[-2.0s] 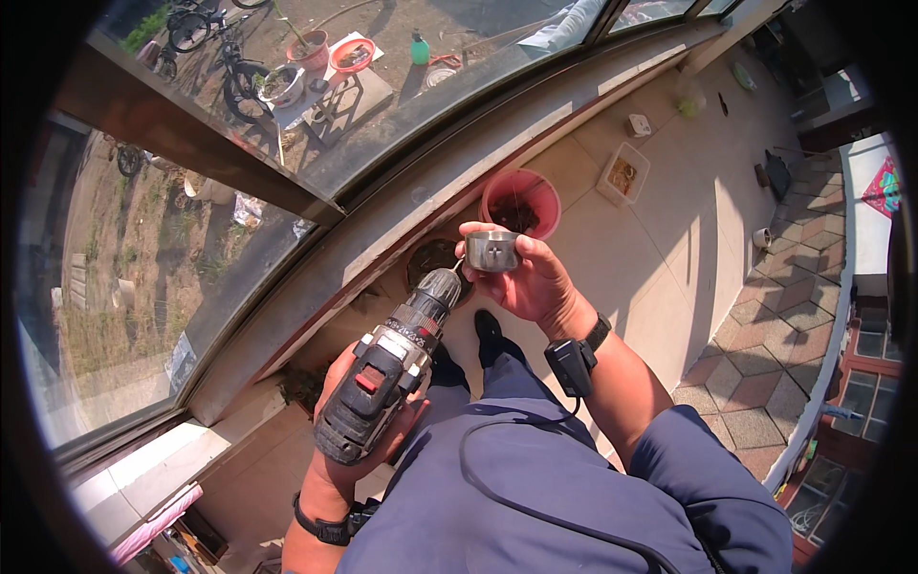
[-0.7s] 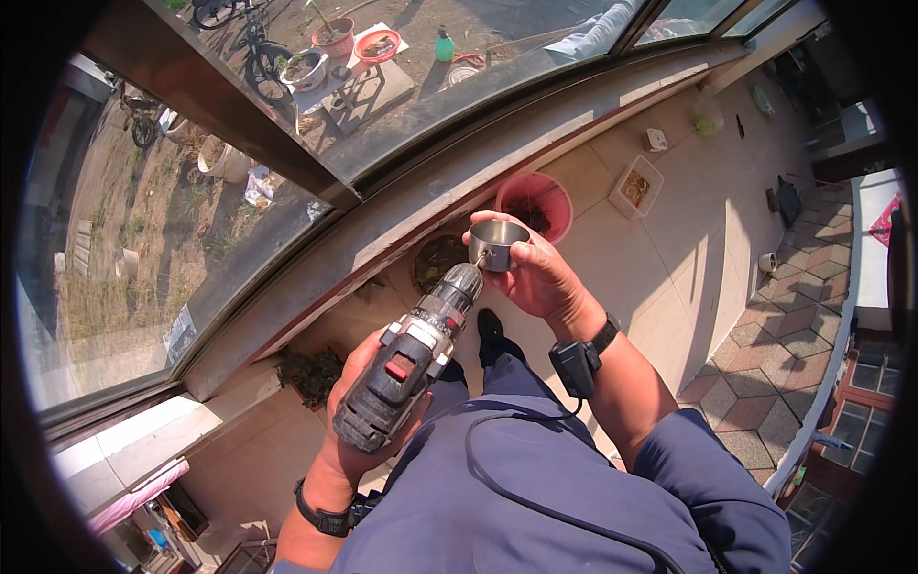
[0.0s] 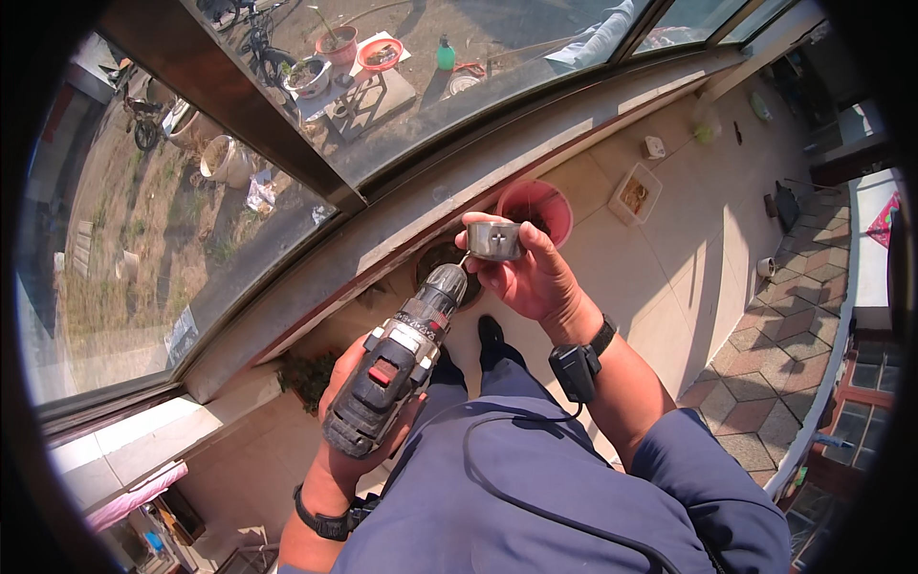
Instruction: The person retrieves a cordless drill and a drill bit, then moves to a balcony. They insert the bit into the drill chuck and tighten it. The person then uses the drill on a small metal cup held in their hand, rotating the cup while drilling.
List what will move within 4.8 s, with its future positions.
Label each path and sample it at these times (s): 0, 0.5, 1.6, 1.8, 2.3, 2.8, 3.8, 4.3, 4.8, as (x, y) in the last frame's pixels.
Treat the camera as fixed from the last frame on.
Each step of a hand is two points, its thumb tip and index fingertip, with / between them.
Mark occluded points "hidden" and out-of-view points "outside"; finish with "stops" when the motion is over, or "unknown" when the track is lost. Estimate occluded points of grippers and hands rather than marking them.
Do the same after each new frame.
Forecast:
black and grey cordless drill: (390, 364) (373, 348) (369, 342) (376, 345) (380, 329) (371, 299) (378, 297) (377, 299) (375, 304)
small steel cup: (493, 241) (634, 87) (497, 250) (482, 258) (439, 245) (414, 237) (412, 247) stops
left hand: (417, 399)/(390, 342) (389, 387)/(362, 331) (388, 386)/(358, 324) (393, 387)/(366, 327) (397, 359)/(371, 319) (389, 322)/(366, 292) (395, 320)/(375, 291) (394, 322)/(372, 292) (391, 325)/(374, 301)
right hand: (527, 223)/(470, 215) (731, 102)/(584, 37) (518, 248)/(500, 224) (498, 255)/(485, 236) (436, 246)/(441, 229) (416, 237)/(419, 232) (420, 252)/(428, 254) stops

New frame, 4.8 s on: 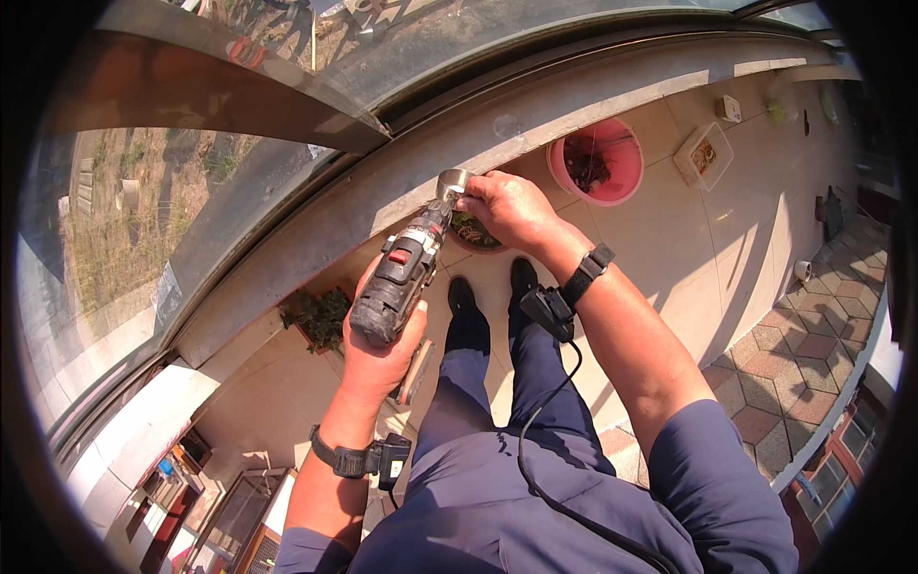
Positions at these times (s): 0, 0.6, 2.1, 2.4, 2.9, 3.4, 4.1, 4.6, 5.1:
left hand: (419, 308)/(397, 270) (419, 318)/(393, 273) (412, 308)/(403, 288) stops

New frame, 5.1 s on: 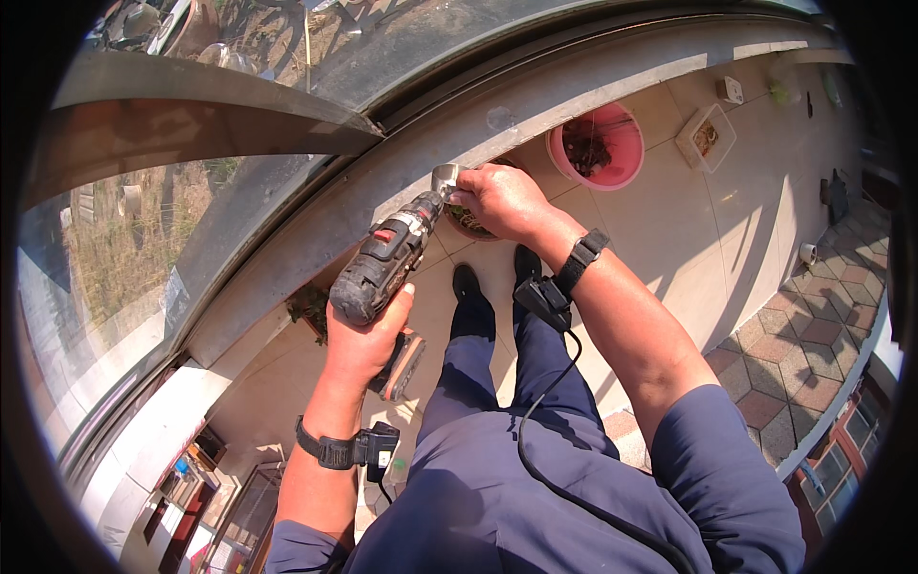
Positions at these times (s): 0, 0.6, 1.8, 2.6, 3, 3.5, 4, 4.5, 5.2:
black and grey cordless drill: (383, 255) (376, 252) (376, 239) (368, 217) (369, 219) (365, 225) (359, 217) (359, 218) (357, 207)
small steel cup: (446, 179) (447, 181) (443, 181) (434, 178) (437, 189) (438, 196) (436, 200) stops
left hand: (409, 289)/(401, 276) (405, 290)/(396, 270) (397, 281)/(375, 223) (382, 264)/(373, 208) (380, 266)/(371, 211) (378, 271)/(372, 213) (377, 263)/(369, 232) (380, 258)/(373, 241) (378, 254)/(370, 241)
right hand: (456, 200)/(460, 193) (456, 196)/(464, 193) (448, 187)/(457, 187) (436, 188)/(450, 184) (432, 208)/(448, 201) (438, 215)/(448, 210) (437, 220)/(446, 211) (436, 218)/(443, 211) (435, 212)/(446, 209)

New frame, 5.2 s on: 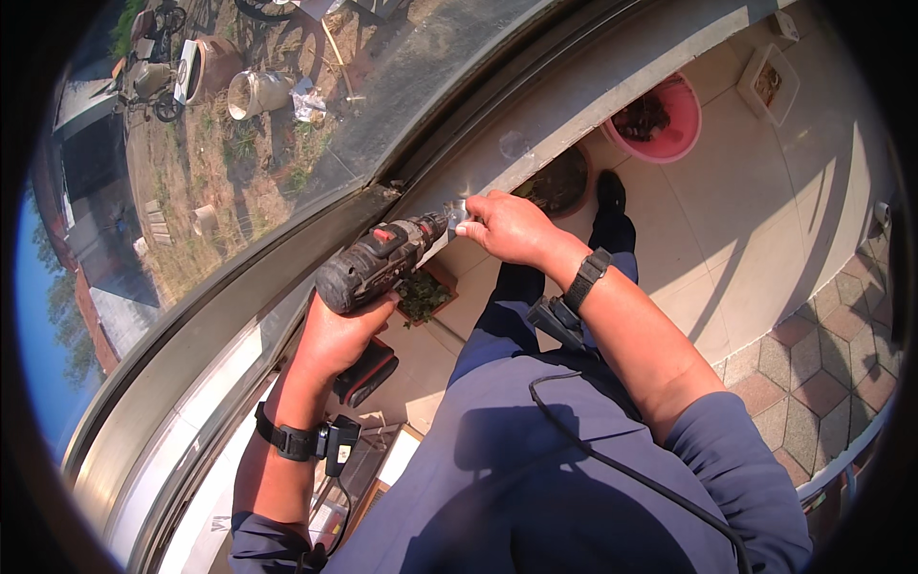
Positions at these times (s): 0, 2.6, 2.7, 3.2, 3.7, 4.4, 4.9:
black and grey cordless drill: (373, 261) (372, 255) (373, 255) (369, 274) (371, 302) (403, 286) (505, 241)
small steel cup: (456, 215) (456, 217) (457, 217) (465, 208) (495, 188) (558, 182) (659, 202)
left hand: (396, 299)/(390, 286) (393, 297)/(389, 281) (392, 297)/(388, 281) (394, 312)/(386, 276) (399, 337)/(387, 298) (427, 329)/(413, 280) (486, 281)/(492, 209)
right hand: (460, 229)/(474, 221) (458, 233)/(469, 222) (458, 232)/(469, 222) (466, 224)/(479, 218) (502, 209)/(507, 212) (566, 215)/(569, 213) (660, 228)/(657, 227)

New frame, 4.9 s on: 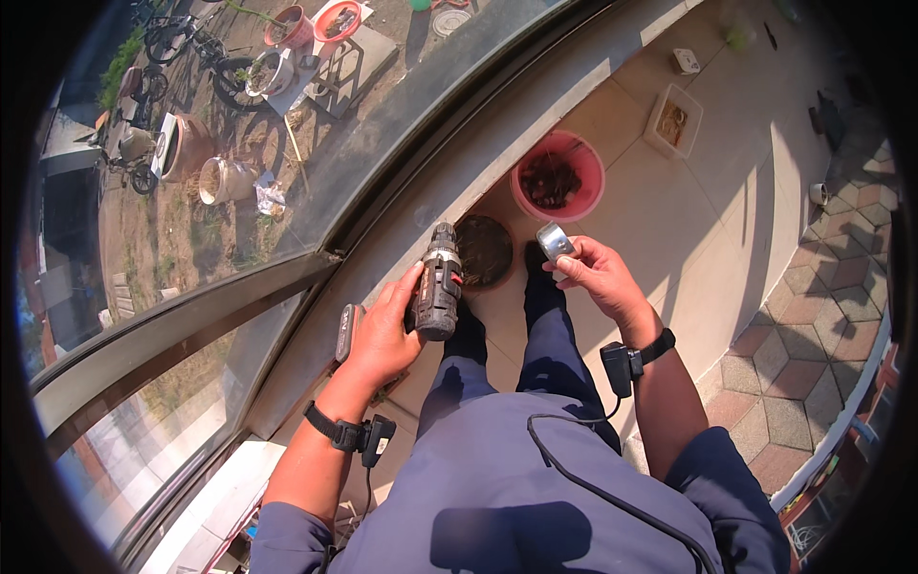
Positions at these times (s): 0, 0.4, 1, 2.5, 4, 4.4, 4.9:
black and grey cordless drill: (433, 291) (452, 272) (460, 285) (750, 304) (783, 375) (770, 361) (715, 347)
small steel cup: (555, 241) (584, 240) (634, 243) (717, 469) (714, 476) (717, 439) (687, 394)
left hand: (421, 327)/(420, 266) (430, 311)/(441, 247) (465, 323)/(450, 263) (740, 320)/(739, 307) (780, 383)/(776, 379) (773, 364)/(766, 359) (716, 345)/(718, 340)
right hand: (558, 261)/(559, 262) (587, 257)/(588, 260) (635, 266)/(638, 264) (715, 475)/(710, 467) (714, 480)/(709, 473) (719, 442)/(712, 438) (690, 396)/(684, 391)

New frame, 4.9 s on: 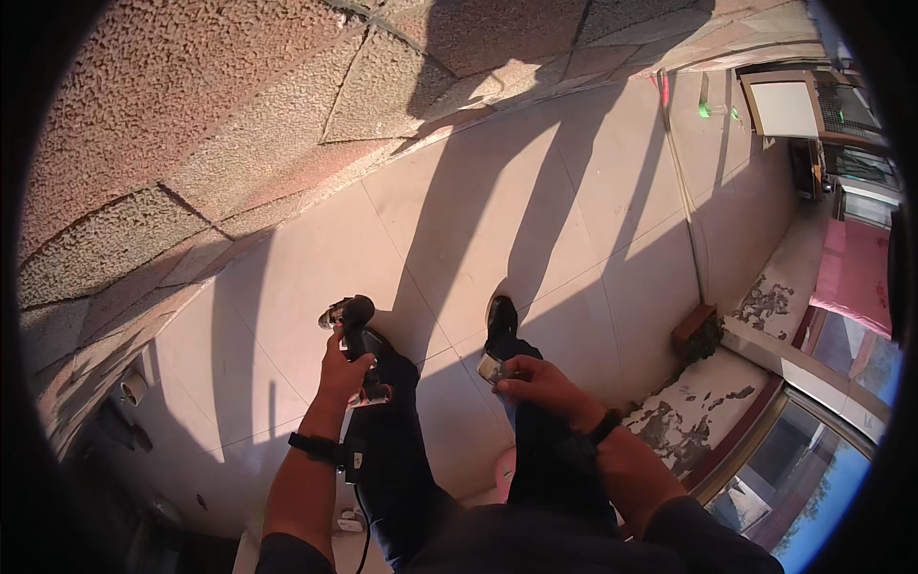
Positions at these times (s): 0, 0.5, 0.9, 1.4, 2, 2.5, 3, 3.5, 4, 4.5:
black and grey cordless drill: (356, 331) (363, 268) (371, 253) (365, 255) (398, 259) stops
small steel cup: (492, 369) (511, 326) (528, 315) (540, 304) (607, 352) (793, 340) (847, 261) (851, 259) (865, 255) (838, 380)
left hand: (371, 360)/(343, 332) (376, 286)/(354, 265) (385, 268)/(359, 249) (386, 268)/(356, 260) (430, 299)/(405, 266) (658, 260)/(624, 230) (857, 243)/(838, 242) (856, 254)/(841, 254) (865, 263)/(854, 246) (834, 397)/(826, 374)
right hand: (501, 387)/(500, 380) (521, 348)/(513, 325) (537, 340)/(525, 317) (547, 324)/(546, 311) (611, 369)/(608, 338) (792, 348)/(792, 329) (851, 268)/(847, 256) (854, 271)/(854, 252) (860, 280)/(871, 252) (835, 391)/(835, 395)

